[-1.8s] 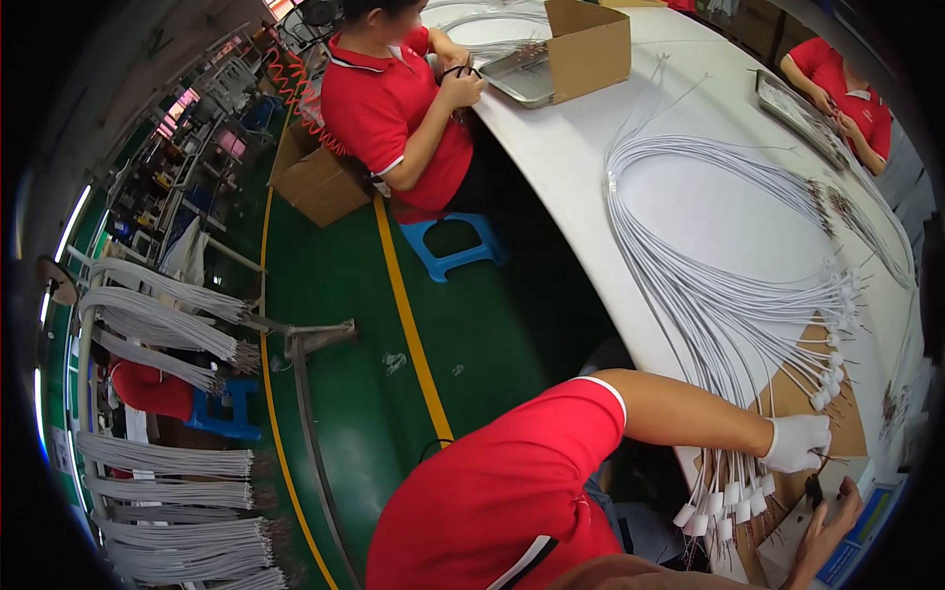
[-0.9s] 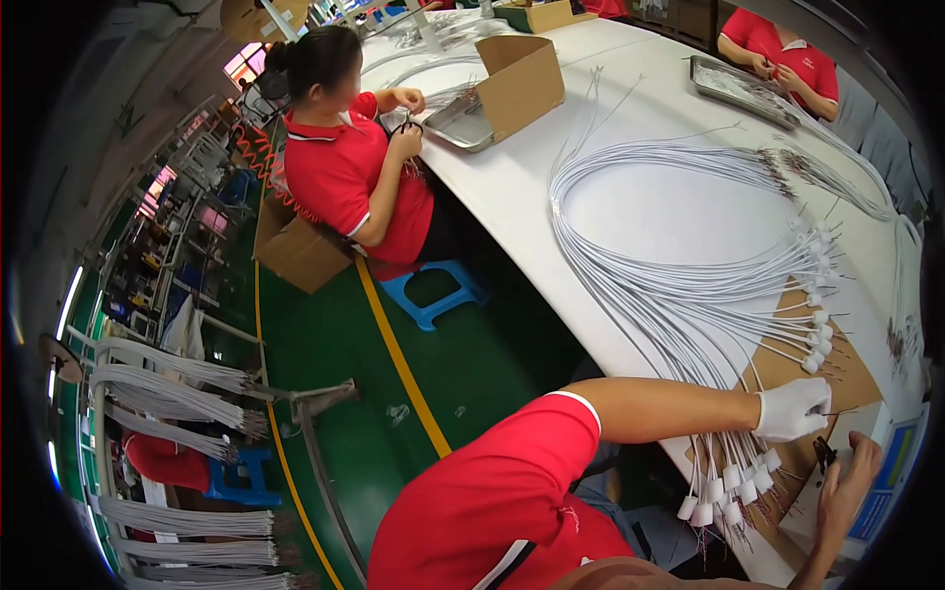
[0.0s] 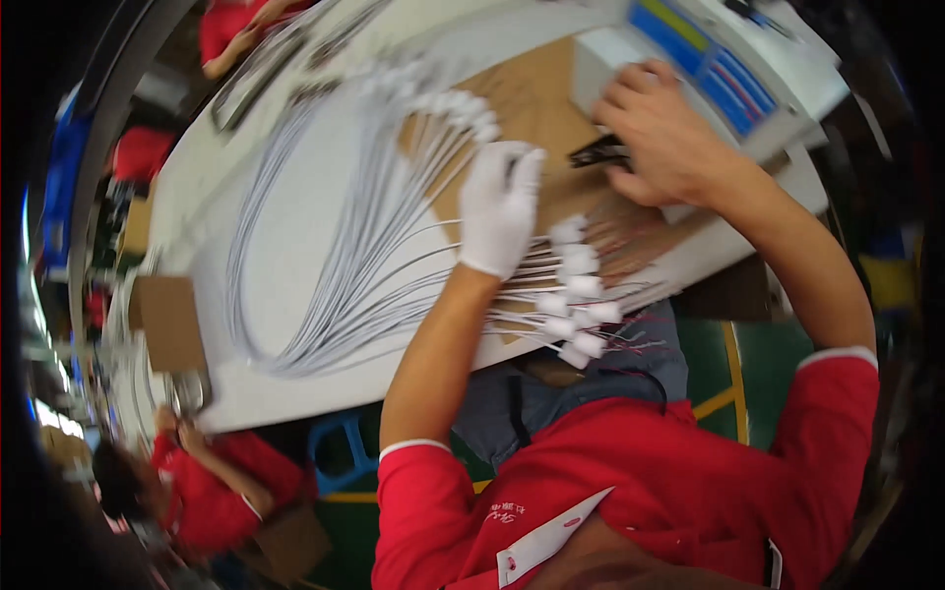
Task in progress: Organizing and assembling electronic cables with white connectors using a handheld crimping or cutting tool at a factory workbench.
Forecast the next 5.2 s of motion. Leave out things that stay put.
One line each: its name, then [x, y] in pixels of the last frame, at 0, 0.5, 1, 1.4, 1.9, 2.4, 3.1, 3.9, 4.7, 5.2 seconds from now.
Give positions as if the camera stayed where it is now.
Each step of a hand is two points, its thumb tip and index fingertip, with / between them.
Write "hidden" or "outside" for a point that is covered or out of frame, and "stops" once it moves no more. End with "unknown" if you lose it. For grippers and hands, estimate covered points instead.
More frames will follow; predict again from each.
white cable with cylindrical connector: [505, 189] [532, 183] [532, 190] [534, 190] [537, 188] [541, 191] [528, 201] [592, 226] hidden hidden
white cable with cylindrical connector: hidden hidden hidden hidden hidden [510, 132] [510, 132] [510, 132] [509, 118] [548, 181]
black metal wire clamp: [595, 153] [608, 158] [605, 157] [605, 156] [607, 155] [610, 150] [609, 156] [620, 156] [612, 162] [612, 162]
left hand: [535, 160]/[529, 162] [564, 160]/[559, 154] [561, 175]/[564, 167] [567, 176]/[569, 168] [572, 177]/[568, 160] [580, 186]/[564, 150] [545, 211]/[534, 196] [591, 235]/[570, 219] [487, 157]/[473, 141] [576, 192]/[565, 137]
right hand: [626, 161]/[611, 116] [642, 138]/[638, 138] [636, 135]/[636, 137] [633, 136]/[634, 140] [637, 133]/[630, 130] [640, 141]/[626, 106] [644, 137]/[632, 117] [660, 153]/[645, 129] [583, 289]/[571, 237] [610, 175]/[605, 146]

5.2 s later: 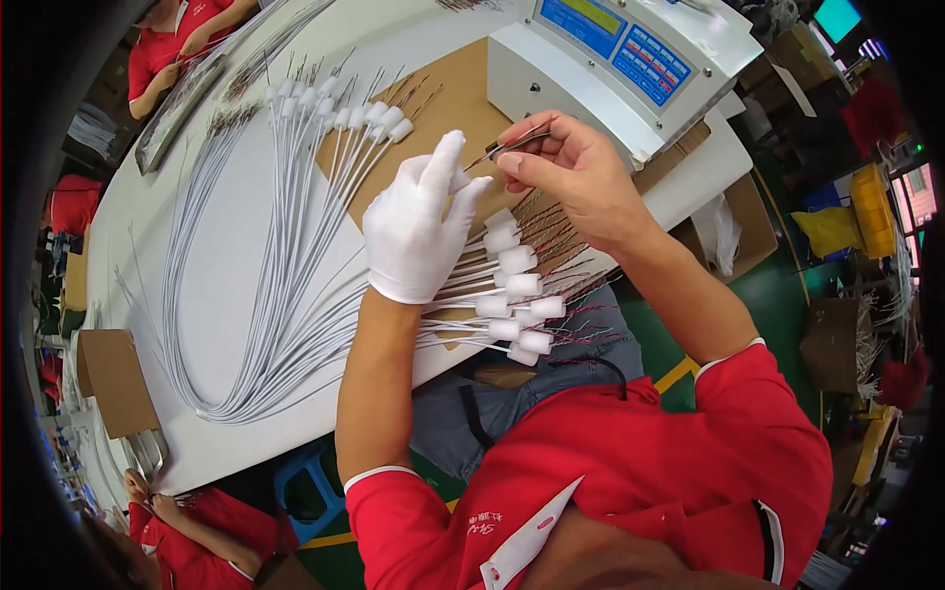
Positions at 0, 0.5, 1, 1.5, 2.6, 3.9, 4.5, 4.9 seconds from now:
white cable with cylindrical connector: [447, 180] [437, 179] [438, 176] [428, 174] [412, 185] [434, 194] stops
left hand: [478, 187]/[458, 133] [465, 178]/[442, 132] [462, 176]/[439, 134] [453, 171]/[437, 145] [446, 169]/[435, 166] [462, 174]/[460, 169] stops
right hand: [508, 161]/[499, 135] [480, 154]/[479, 115] [463, 146]/[466, 109] [488, 94]/[491, 64] [434, 164]/[420, 125] [544, 125]/[537, 116] [535, 124]/[536, 125] [535, 124]/[536, 125]

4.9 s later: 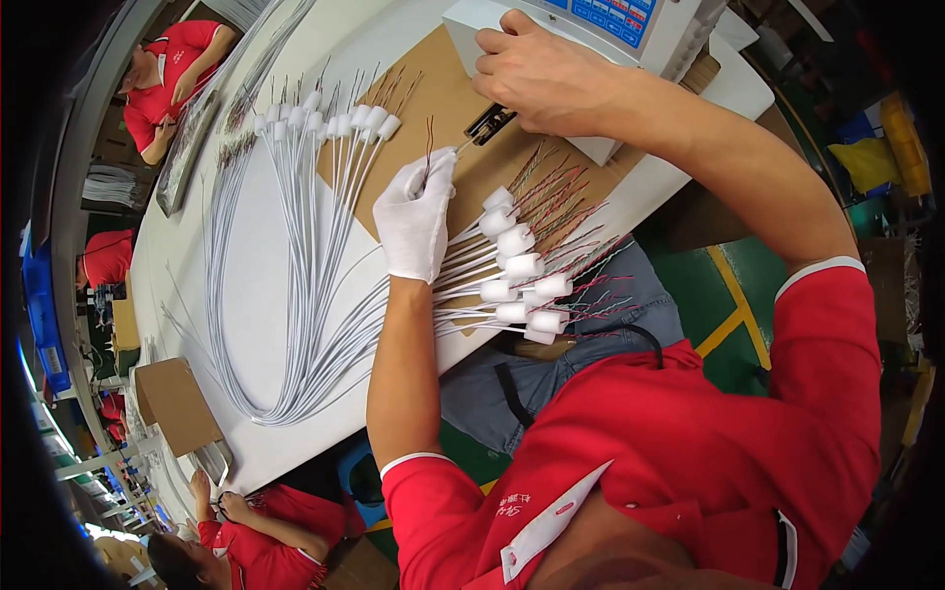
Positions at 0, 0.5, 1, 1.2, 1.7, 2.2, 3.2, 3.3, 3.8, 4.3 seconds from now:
right hand: [516, 92]/[517, 93] [519, 90]/[513, 90] [508, 82]/[490, 63] [507, 85]/[486, 67] [510, 110]/[490, 75] [521, 101]/[509, 85] [510, 94]/[505, 90] [511, 99]/[501, 92] [516, 88]/[510, 91] [508, 92]/[485, 66]

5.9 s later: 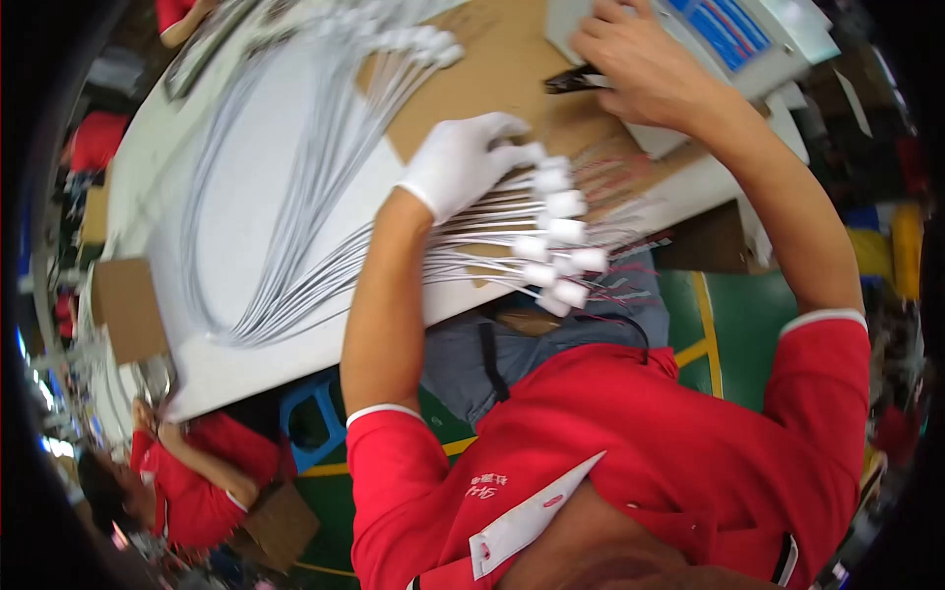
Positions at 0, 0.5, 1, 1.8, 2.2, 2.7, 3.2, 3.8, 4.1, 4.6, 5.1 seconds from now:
white cable with cylindrical connector: hidden [448, 53] [461, 62] [493, 76] [495, 71] [492, 75] [492, 79] [507, 60] [512, 70] [483, 111] [488, 112]
left hand: [516, 149]/[510, 132] [438, 107]/[434, 101] [421, 110]/[415, 104] [442, 109]/[437, 109] [419, 99]/[421, 95] [429, 99]/[435, 94] [427, 108]/[432, 108] [449, 99]/[451, 87] [494, 97]/[471, 46] [520, 116]/[497, 58] [518, 113]/[499, 62]
right hand: [615, 79]/[603, 61] [602, 79]/[584, 42] [600, 83]/[582, 43] [608, 84]/[585, 41] [611, 82]/[590, 37] [599, 93]/[586, 43] [597, 93]/[583, 43] [595, 85]/[582, 35] [570, 73]/[572, 36] [562, 78]/[555, 59] [573, 59]/[576, 29]

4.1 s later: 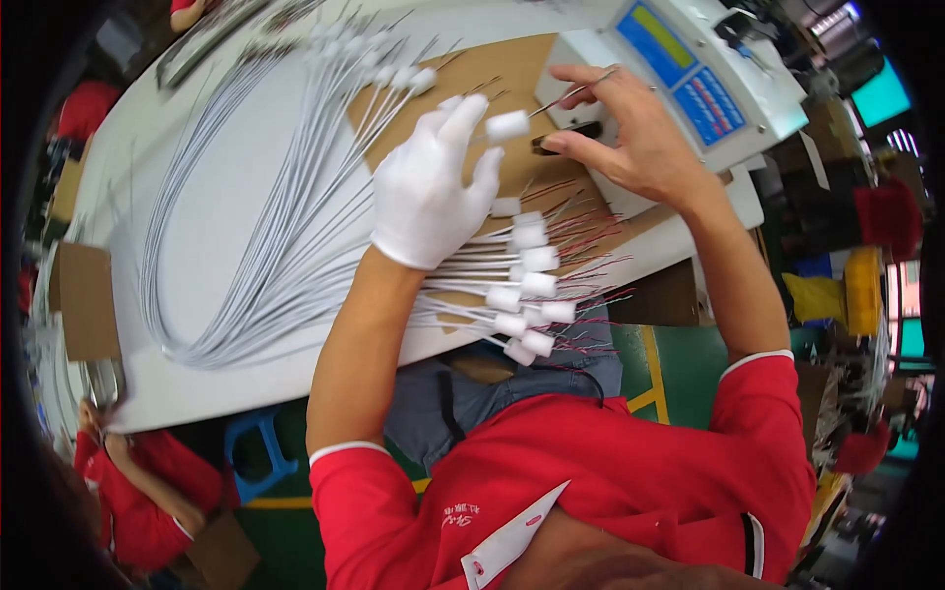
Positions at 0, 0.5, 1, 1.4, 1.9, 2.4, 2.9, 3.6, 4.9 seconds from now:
white cable with cylindrical connector: [506, 125] [474, 161] [477, 163] [480, 172] [480, 172] [487, 169] [478, 172] [456, 159] [469, 181]
left hand: [487, 150]/[479, 99] [508, 170]/[499, 114] [506, 167]/[500, 117] [510, 172]/[515, 142] [507, 162]/[511, 146] [512, 165]/[515, 141] [509, 181]/[508, 180] [503, 155]/[490, 153] [511, 170]/[504, 164]
right hand: [560, 136]/[567, 101] [556, 141]/[550, 121] [567, 124]/[572, 95] [560, 122]/[565, 89] [558, 129]/[563, 92] [557, 115]/[568, 84] [560, 168]/[555, 132] [542, 152]/[548, 112] [573, 84]/[587, 49]

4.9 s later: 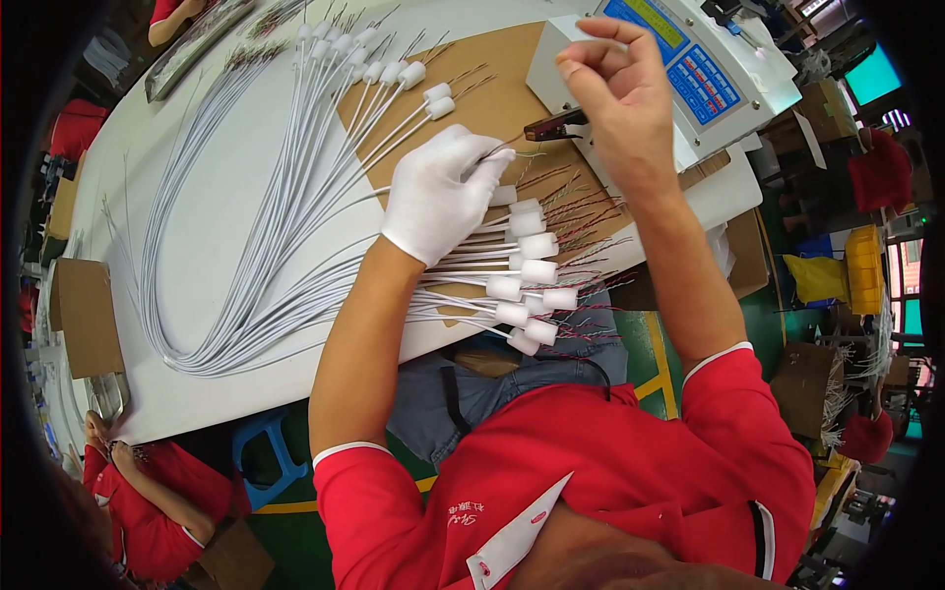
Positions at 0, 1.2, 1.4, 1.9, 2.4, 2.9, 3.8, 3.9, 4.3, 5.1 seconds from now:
left hand: [505, 160]/[497, 155] [491, 148]/[486, 156] [491, 147]/[486, 155] [490, 142]/[489, 129] [499, 146]/[487, 132] [484, 129]/[474, 137] [498, 150]/[496, 143] [497, 152]/[497, 145] [497, 150]/[498, 143] [501, 157]/[487, 134]
right hand: [561, 70]/[573, 36] [578, 117]/[568, 108] [578, 118]/[567, 108] [575, 105]/[571, 85] [571, 110]/[566, 83] [571, 126]/[574, 87] [572, 116]/[564, 113] [572, 116]/[563, 113] [570, 117]/[563, 112] [570, 124]/[565, 87]

